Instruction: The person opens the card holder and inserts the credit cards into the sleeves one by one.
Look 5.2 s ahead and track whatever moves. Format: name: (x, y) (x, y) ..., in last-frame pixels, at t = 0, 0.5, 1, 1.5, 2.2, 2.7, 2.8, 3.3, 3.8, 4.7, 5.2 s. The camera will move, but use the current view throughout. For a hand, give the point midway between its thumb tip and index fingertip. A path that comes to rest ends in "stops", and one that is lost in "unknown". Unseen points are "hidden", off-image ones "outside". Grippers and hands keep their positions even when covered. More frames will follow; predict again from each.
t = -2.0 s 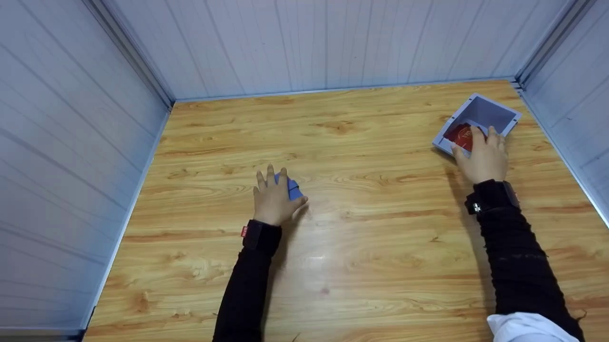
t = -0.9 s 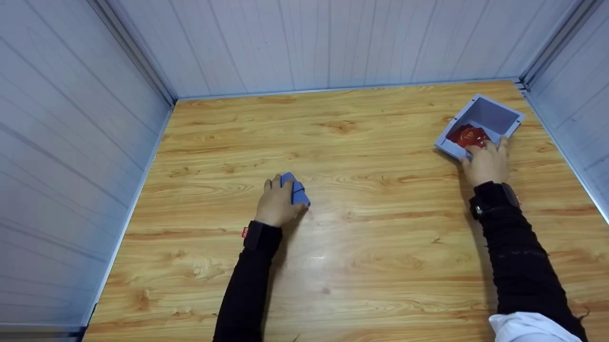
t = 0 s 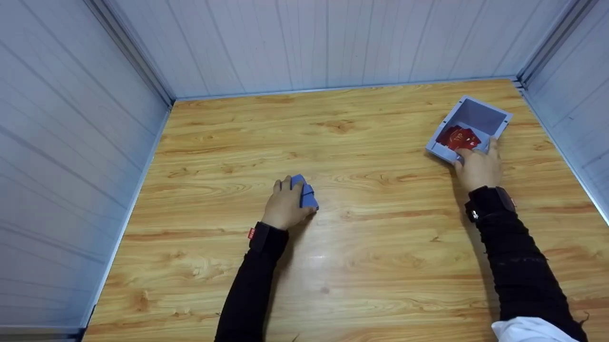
blue card holder: (301, 194) (312, 198) (323, 202) (335, 206) (344, 210) (349, 211) stops
grey plastic bin: (469, 132) (461, 134) (448, 138) (435, 142) (420, 146) (410, 147) (408, 147) stops
left hand: (305, 193) (314, 196) (326, 202) (339, 206) (348, 211) (353, 214) (354, 214) (355, 216) (343, 209) unknown
right hand: (453, 155) (446, 159) (437, 163) (426, 169) (414, 173) (407, 174) (405, 174) (401, 173) (385, 175) (350, 208) (349, 207)

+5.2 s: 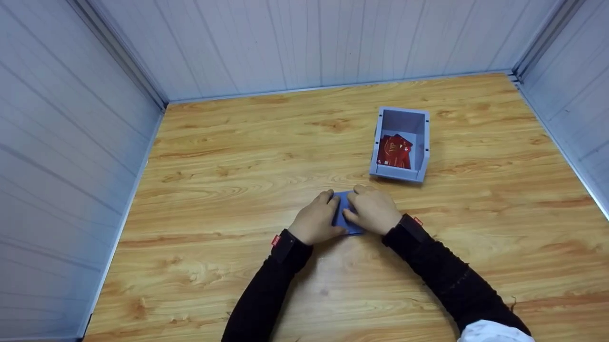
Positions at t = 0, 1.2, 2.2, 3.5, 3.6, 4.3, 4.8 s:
blue card holder: (347, 213) (348, 213) (348, 213) (346, 211) (344, 210) (331, 215) (333, 215)
left hand: (339, 210) (339, 211) (343, 218) (349, 198) (346, 195) (301, 204) (306, 212)
right hand: (346, 207) (378, 200) (375, 206) stops

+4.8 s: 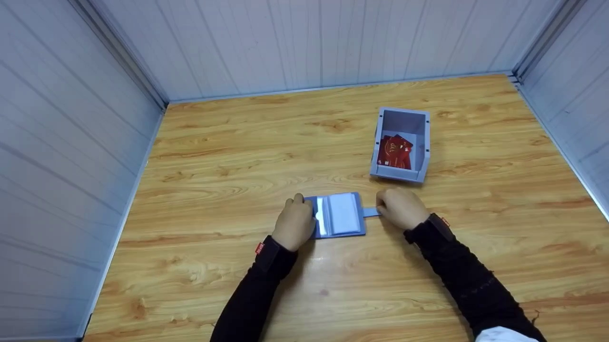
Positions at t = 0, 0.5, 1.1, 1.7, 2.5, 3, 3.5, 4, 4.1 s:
right hand: (377, 206) (376, 192) (392, 138) (385, 152) (389, 152) (385, 153) (389, 147) stops

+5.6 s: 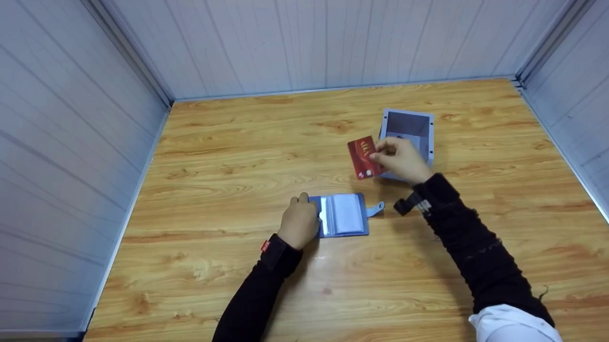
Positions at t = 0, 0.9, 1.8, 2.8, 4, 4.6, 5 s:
red VIP card: (364, 158) (345, 203) (340, 207) (322, 210) (328, 213) (334, 215) (340, 215)
left hand: (311, 214) (313, 209) (327, 198) (311, 200) (315, 202) (320, 204) (325, 202)
right hand: (369, 154) (349, 199) (345, 203) (356, 211) stops

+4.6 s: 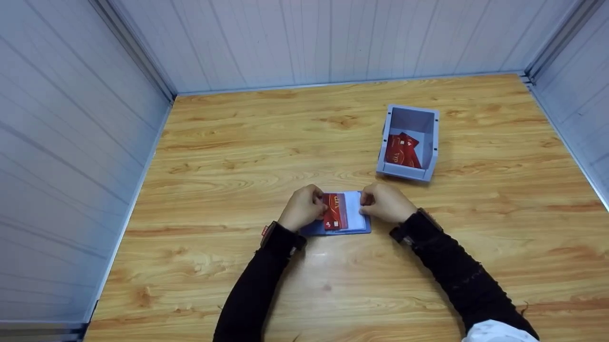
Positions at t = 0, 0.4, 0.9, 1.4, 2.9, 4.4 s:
red VIP card: (335, 212) (342, 212) (348, 211) stops
left hand: (322, 200) (326, 199) (332, 198) (333, 199) (330, 214) (330, 214)
right hand: (359, 208) (360, 210) (360, 209) (360, 209) (403, 143) (400, 145)

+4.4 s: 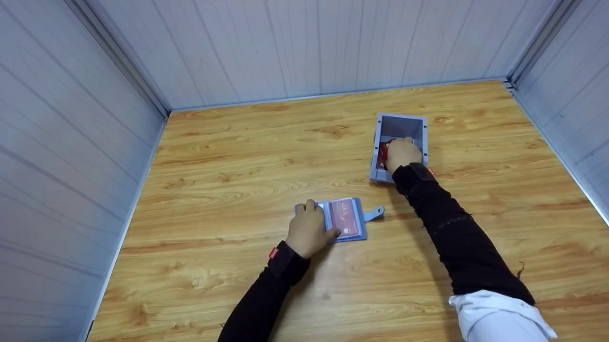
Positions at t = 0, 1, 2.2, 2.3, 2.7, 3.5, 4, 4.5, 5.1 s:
red VIP card: (344, 218) (344, 218) (344, 218) (344, 218) (344, 218) hidden hidden (343, 208) (325, 220)
red VIP card: (383, 155) (394, 145) (358, 192) (359, 192) (364, 192) (368, 193) stops
left hand: (326, 222) (326, 223) (326, 222) (326, 221) (336, 215) (352, 215) (352, 214) (343, 207) (319, 201)
right hand: (391, 152) (399, 137) (362, 187) (364, 188) (367, 187) (372, 188) stops

